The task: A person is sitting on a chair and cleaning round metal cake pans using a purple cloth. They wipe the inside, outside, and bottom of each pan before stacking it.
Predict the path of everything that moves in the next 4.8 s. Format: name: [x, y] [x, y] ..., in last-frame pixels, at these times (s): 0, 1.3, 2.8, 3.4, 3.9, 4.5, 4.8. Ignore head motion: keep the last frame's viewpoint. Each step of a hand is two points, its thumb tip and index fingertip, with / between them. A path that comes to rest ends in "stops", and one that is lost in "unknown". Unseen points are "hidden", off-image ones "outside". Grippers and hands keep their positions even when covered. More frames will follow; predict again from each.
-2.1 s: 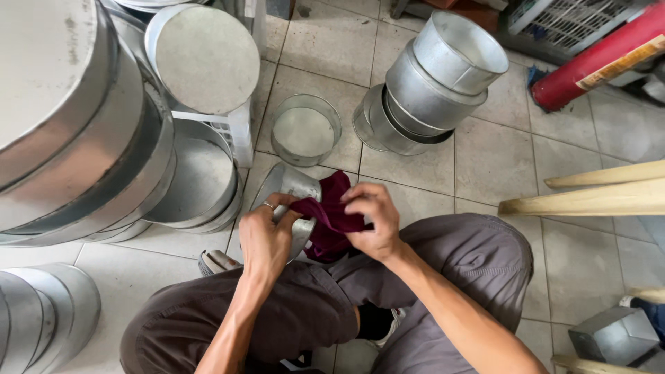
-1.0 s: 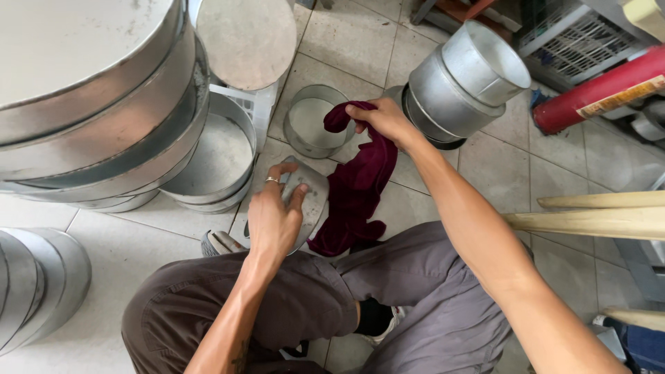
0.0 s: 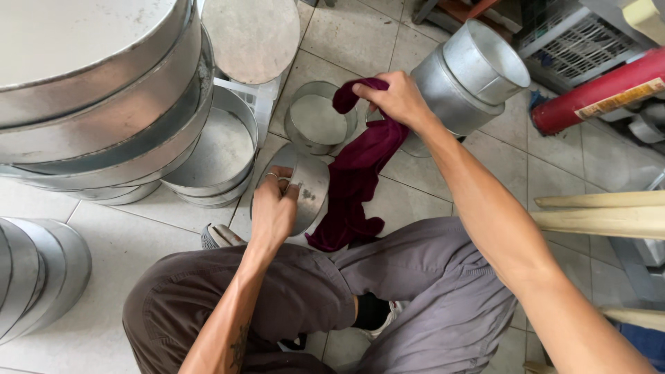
purple cloth: [356, 169] [331, 192] [366, 166] [380, 189] [373, 200] [375, 204] [369, 210]
round metal cake pan: [296, 190] [311, 196] [333, 221] [328, 188] [318, 197] [335, 191] [354, 165]
left hand: [292, 188]/[295, 179] [307, 196]/[316, 181] [330, 205]/[328, 209] [308, 187]/[318, 192] [297, 205]/[299, 208] [318, 217]/[313, 200] [340, 197]/[329, 183]
right hand: [354, 82]/[370, 100] [331, 198]/[323, 167] [359, 147]/[350, 153] [338, 195]/[319, 186] [361, 150]/[339, 148] [371, 139]/[350, 141] [377, 155]/[349, 158]

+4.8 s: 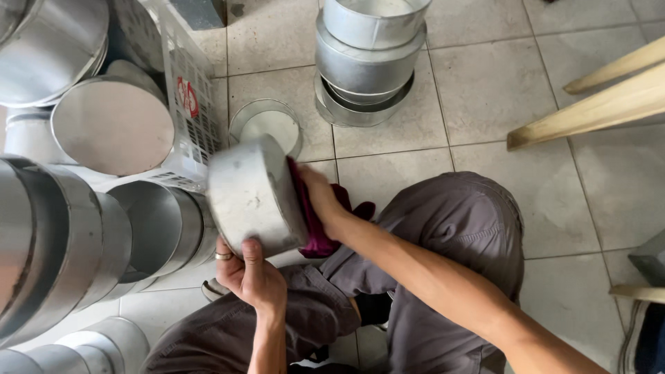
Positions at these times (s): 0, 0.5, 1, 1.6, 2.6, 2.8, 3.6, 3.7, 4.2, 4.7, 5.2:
purple cloth: [317, 220] [333, 213] [346, 203] [300, 210] [297, 255] [306, 250] [251, 241] [256, 235] [271, 246] [298, 260] [265, 285]
round metal cake pan: [256, 199] [261, 189] [254, 203] [275, 223] [263, 236] [272, 238] [265, 236] [263, 238] [251, 243] [228, 255] [203, 247]
left hand: [248, 241]/[240, 228] [274, 235]/[263, 231] [257, 243]/[241, 225] [272, 239]/[267, 242] [199, 234]/[219, 216] [204, 239]/[229, 223] [229, 248]/[216, 212] [231, 251]/[219, 214] [213, 256]/[205, 217] [233, 263]/[202, 232] [207, 264]/[178, 240]
right hand: [296, 166]/[277, 179] [291, 168]/[284, 187] [301, 186]/[277, 165] [287, 185]/[263, 178] [274, 244]/[276, 249] [264, 277]/[270, 271] [263, 256]/[240, 228] [253, 237]/[241, 215] [232, 232]/[228, 229] [263, 220]/[258, 223] [262, 276]/[250, 281]

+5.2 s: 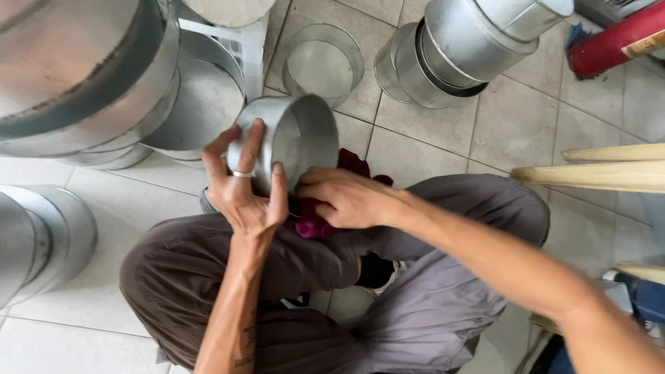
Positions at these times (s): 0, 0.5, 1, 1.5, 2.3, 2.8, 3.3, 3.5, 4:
purple cloth: [317, 213] [319, 211] [342, 173] [341, 82] [344, 160] [350, 189] [353, 171] [359, 162] [345, 181]
round metal cake pan: [288, 145] [294, 134] [278, 140] [328, 188] [327, 212] [325, 244] [328, 219] [315, 182] [327, 109]
left hand: [282, 165]/[265, 125] [293, 169]/[277, 128] [262, 159]/[243, 113] [280, 166]/[285, 134] [293, 173]/[294, 178] [301, 180]/[299, 180] [296, 168]/[294, 183] [269, 154]/[268, 132] [309, 115]/[279, 65]
right hand: [319, 203]/[300, 204] [316, 201]/[289, 209] [318, 207]/[299, 203] [325, 132]/[325, 131] [360, 143]/[336, 161] [344, 156]/[314, 185] [376, 149]/[338, 169] [389, 152]/[347, 157] [362, 181]/[339, 165]

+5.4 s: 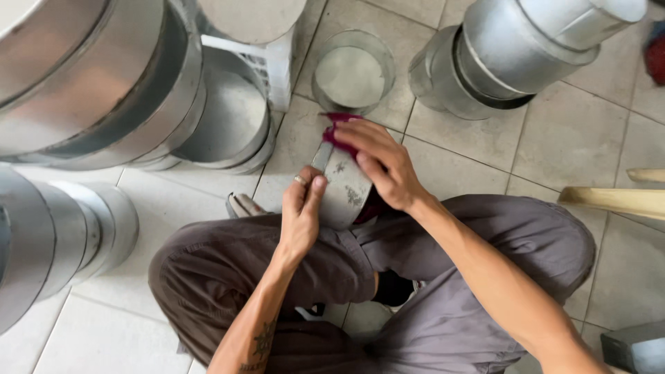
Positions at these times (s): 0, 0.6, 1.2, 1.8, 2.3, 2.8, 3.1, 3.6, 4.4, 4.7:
purple cloth: [345, 140] [385, 156] [351, 159] [382, 132] [370, 130] [370, 148] [364, 166] [366, 140] [383, 164] [388, 175]
round metal cake pan: [341, 185] [347, 183] [344, 185] [356, 185] [345, 184] [324, 168] [335, 153] [336, 190] [364, 206] [375, 208]
left hand: [321, 176]/[329, 190] [336, 174]/[333, 157] [331, 173]/[340, 173] [356, 169]/[350, 148] [320, 175]/[327, 174] [292, 163]/[298, 160] [324, 179]/[308, 149] [351, 196]/[342, 209] [342, 198]/[342, 191] [358, 165]/[341, 197]
right hand: [360, 156]/[335, 135] [395, 172]/[385, 141] [355, 181]/[337, 157] [405, 119]/[390, 115] [389, 128]/[370, 118] [356, 185]/[336, 149] [357, 202]/[329, 180] [358, 153]/[336, 139] [384, 128]/[392, 164] [388, 133]/[405, 170]

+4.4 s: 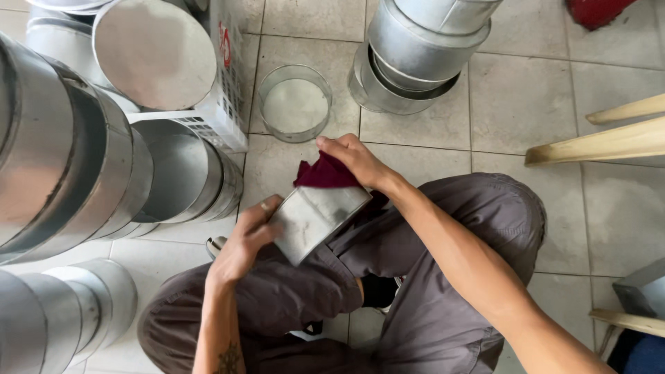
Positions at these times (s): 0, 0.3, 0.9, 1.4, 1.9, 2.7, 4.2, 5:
purple cloth: [326, 173] [327, 183] [328, 184] [388, 144] [292, 173] [311, 180] [237, 183] [333, 175]
round metal cake pan: [317, 216] [324, 215] [321, 232] [318, 235] [299, 206] [274, 189] [280, 218] [296, 194]
left hand: [289, 215]/[294, 208] [295, 181]/[293, 213] [327, 214]/[308, 210] [308, 216]/[295, 224] [264, 191]/[271, 193] [237, 201]/[244, 201] [248, 216]/[263, 223] [273, 204]/[278, 192]
right hand: [317, 141]/[335, 171] [315, 146]/[342, 174] [303, 154]/[305, 158] [421, 59]/[411, 96] [290, 190]/[276, 177] [299, 235]/[289, 221] [254, 221]/[244, 218] [322, 117]/[312, 136]

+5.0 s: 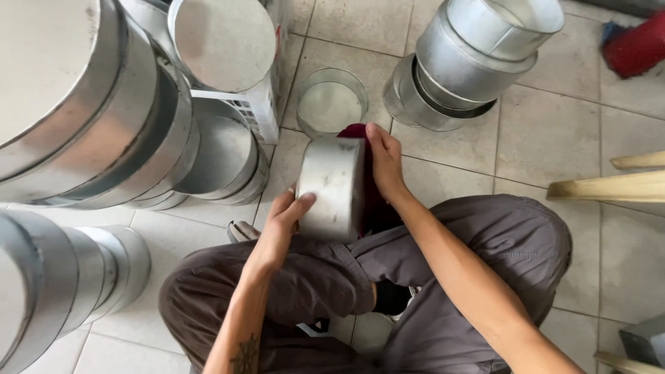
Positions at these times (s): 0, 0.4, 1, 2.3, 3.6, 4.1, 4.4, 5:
purple cloth: [369, 177] [353, 145] [332, 172] [340, 227] [297, 245] [333, 229] [340, 229] [343, 221]
round metal cake pan: [331, 189] [325, 186] [323, 174] [271, 238] hidden outside outside outside
left hand: [310, 195]/[312, 186] [298, 187]/[306, 189] [298, 196]/[306, 207] [243, 249]/[210, 193] outside unknown
right hand: [370, 120]/[354, 137] [359, 164]/[350, 139] [315, 203]/[300, 201] [305, 261]/[302, 244] [205, 228]/[213, 224] [280, 200]/[283, 202] [291, 196]/[291, 200] [317, 172]/[317, 184]

